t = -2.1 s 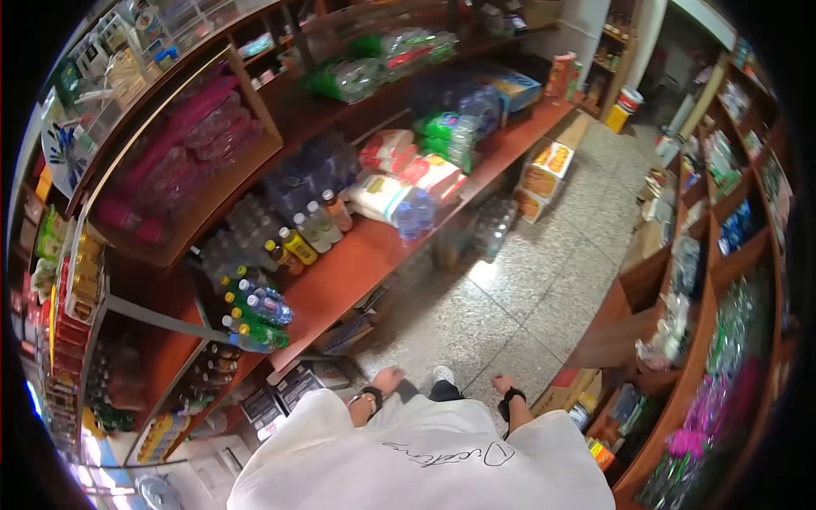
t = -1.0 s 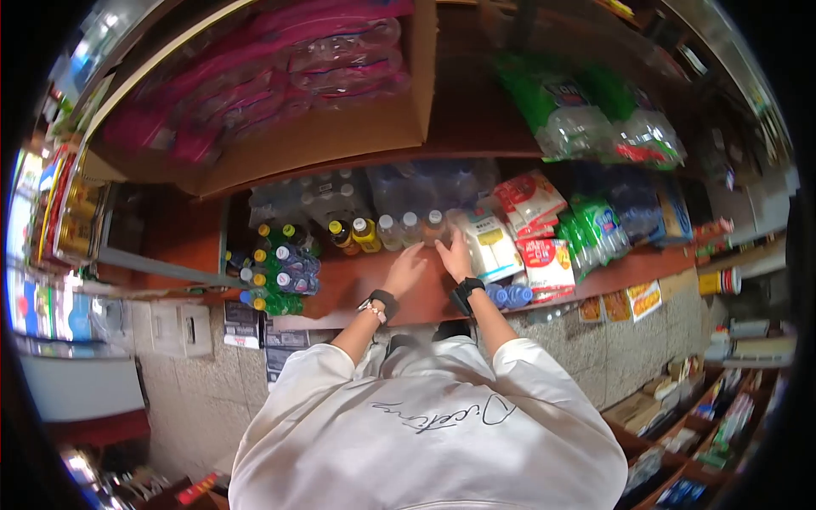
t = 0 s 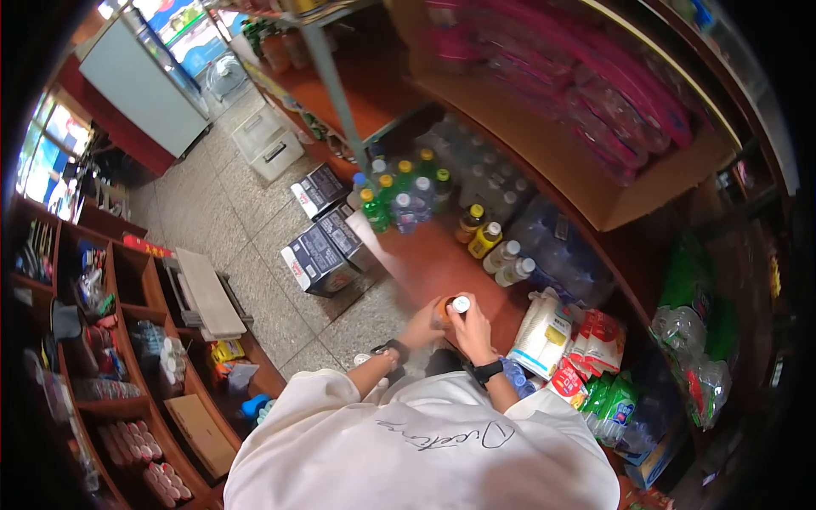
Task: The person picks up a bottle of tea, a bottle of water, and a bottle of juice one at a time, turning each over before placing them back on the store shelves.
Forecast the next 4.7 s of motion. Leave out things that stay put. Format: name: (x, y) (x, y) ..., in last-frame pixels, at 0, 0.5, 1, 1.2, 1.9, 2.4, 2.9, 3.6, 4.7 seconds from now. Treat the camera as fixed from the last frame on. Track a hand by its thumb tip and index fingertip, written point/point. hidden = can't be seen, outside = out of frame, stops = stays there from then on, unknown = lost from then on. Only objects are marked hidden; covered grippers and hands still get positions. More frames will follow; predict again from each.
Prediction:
orange drink bottle with white cap: (453, 312) (279, 336) (214, 371) (195, 359) (156, 272) (140, 235) (132, 190) (178, 126) (277, 60)
left hand: (450, 333)/(447, 300) (274, 376)/(259, 344) unknown
right hand: (452, 307)/(462, 298) (258, 370)/(260, 338) (201, 393)/(198, 369) (185, 376)/(182, 360) (147, 280)/(147, 271) (132, 248)/(133, 238) (131, 208)/(134, 197) (175, 137)/(185, 122) (269, 64)/(282, 54)

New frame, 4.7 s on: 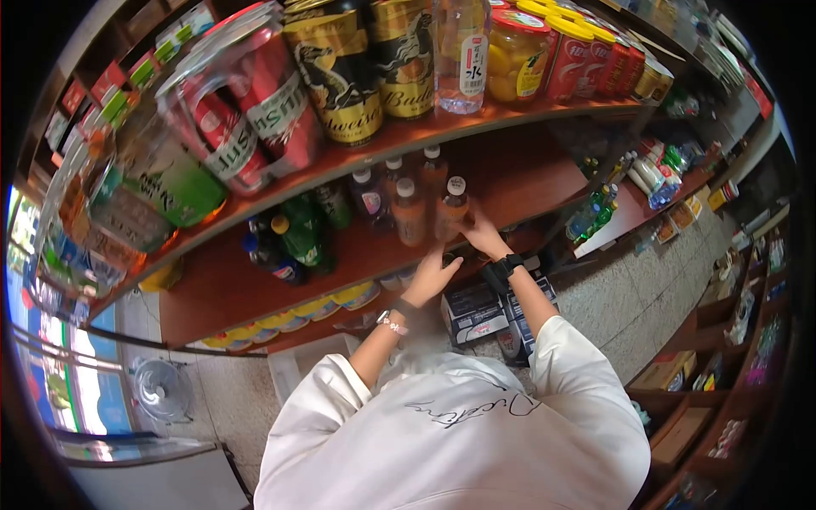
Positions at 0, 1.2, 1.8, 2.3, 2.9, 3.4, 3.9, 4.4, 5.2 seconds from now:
left hand: (461, 264)/(446, 229) (510, 373)/(508, 360) (594, 432)/(596, 421) (629, 421)/(625, 416) (674, 359)/(670, 355) (683, 317)/(678, 313) (693, 264)/(686, 263) (672, 215)/(667, 212) (653, 171)/(647, 169)
right hand: (451, 224)/(459, 194) (541, 366)/(546, 353) (605, 439)/(608, 433) (629, 431)/(629, 427) (682, 361)/(681, 359) (691, 312)/(689, 310) (691, 264)/(689, 261) (666, 211)/(662, 207) (632, 167)/(626, 155)

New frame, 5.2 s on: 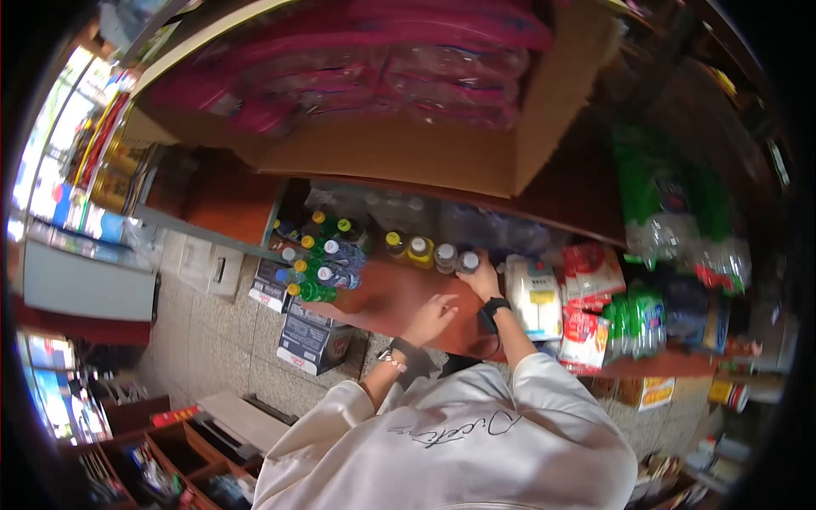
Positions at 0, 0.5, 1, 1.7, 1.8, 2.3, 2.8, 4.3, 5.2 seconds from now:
clear bottle with green label: (468, 265) (442, 327) (329, 414) (241, 455) (230, 443) (172, 394) (155, 353) (178, 195) hidden
left hand: (455, 311)/(454, 297) (428, 344)/(416, 321) (342, 433)/(324, 416) (254, 474)/(242, 466) (243, 465)/(231, 456) (185, 422)/(178, 414) (160, 378)/(156, 365) (172, 240)/(176, 220) (191, 200)/(197, 193)
right hand: (459, 274)/(475, 250) (435, 340)/(433, 316) (317, 443)/(310, 418) (241, 486)/(231, 467) (230, 473)/(223, 455) (167, 419)/(164, 403) (144, 374)/(143, 355) (166, 213)/(170, 195) (179, 204)/(181, 192)

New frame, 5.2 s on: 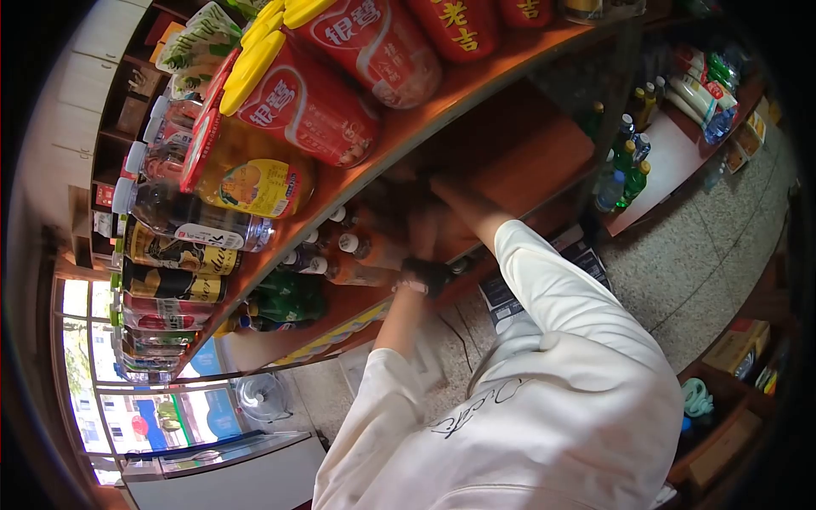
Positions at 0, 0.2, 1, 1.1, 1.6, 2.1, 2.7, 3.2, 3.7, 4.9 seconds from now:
clear bottle with green label: (652, 102) (652, 102) (652, 102) (652, 102) (652, 102) (652, 102) (652, 102) (652, 102) (652, 102) (687, 142)
left hand: (429, 209)/(429, 199) (435, 221)/(437, 215) (487, 426)/(489, 424) (490, 436)/(490, 434) (527, 415)/(527, 412) (629, 371)/(624, 371) (715, 311)/(712, 310) (721, 205)/(718, 202) (710, 147)/(704, 143) (707, 143)/(689, 133)
right hand: (431, 210)/(425, 189) (423, 210)/(418, 189) (559, 358)/(558, 348) (570, 371)/(569, 360) (631, 390)/(632, 381) (720, 371)/(719, 365) (744, 322)/(742, 320) (742, 219)/(741, 218) (712, 158)/(710, 157) (701, 137)/(687, 121)

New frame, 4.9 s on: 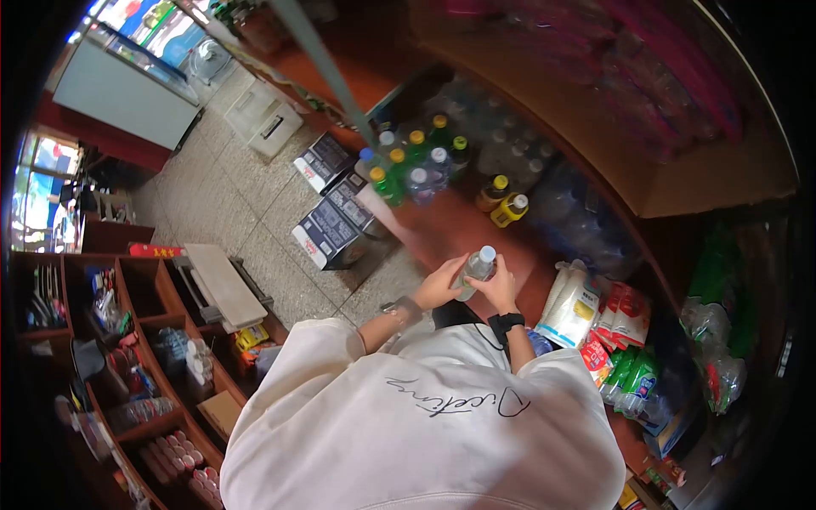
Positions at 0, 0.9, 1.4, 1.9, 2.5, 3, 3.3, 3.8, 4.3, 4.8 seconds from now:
clear bottle with green label: (476, 272) (252, 324) (215, 254) (197, 195) (192, 136) (203, 128) (219, 94) (280, 37) (302, 15) (312, 10)
left hand: (463, 290)/(465, 256) (267, 371)/(246, 349) (216, 310)/(204, 291) (191, 240)/(184, 224) (171, 167)/(174, 152) (183, 153)/(189, 137) (195, 130)/(203, 112) (255, 71)/(269, 54) (296, 46)/(304, 40) (274, 44)/(282, 38)
right hand: (468, 279)/(489, 259) (249, 372)/(246, 345) (204, 292)/(211, 265) (181, 222)/(192, 199) (176, 151)/(188, 137) (188, 137)/(203, 125) (205, 104)/(220, 90) (266, 50)/(285, 34) (294, 23)/(306, 7) (329, 15)/(345, 3)

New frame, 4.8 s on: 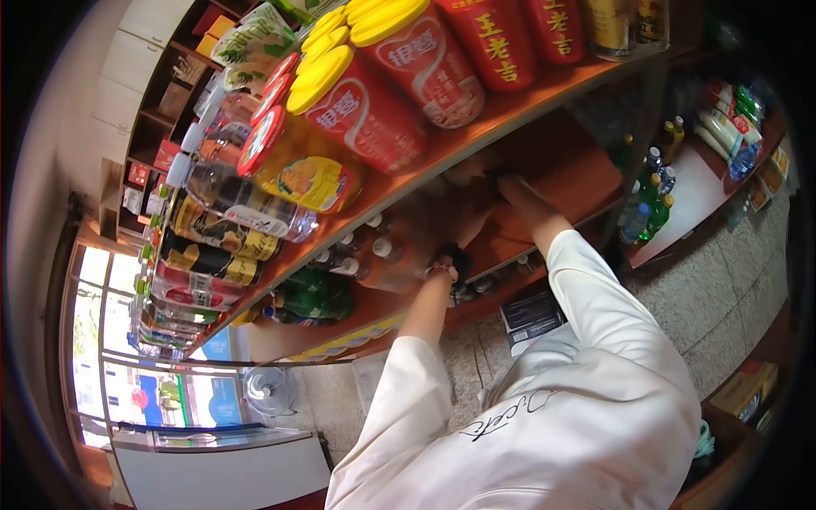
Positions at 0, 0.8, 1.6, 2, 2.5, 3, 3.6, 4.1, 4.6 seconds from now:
clear bottle with green label: (449, 174) (447, 158) (447, 158) (447, 158) (447, 158) (447, 158) (447, 158) hidden hidden
clear water bottle with pale cap: hidden hidden (631, 200) (631, 200) (631, 200) (631, 200) (631, 200) (629, 196) (631, 174)
left hand: (469, 238)/(468, 224) (479, 393)/(480, 385) (514, 442)/(515, 436) (524, 431)/(521, 431) (669, 414)/(667, 409) (672, 379)/(666, 377) (689, 267)/(685, 262) (653, 184)/(639, 177) (654, 156)/(643, 156)
right hand: (457, 171)/(452, 149) (526, 251)/(523, 234) (604, 432)/(607, 426) (641, 441)/(640, 440) (699, 438)/(698, 438) (699, 412)/(699, 411) (741, 286)/(739, 289) (702, 191)/(693, 184) (681, 165)/(666, 157)

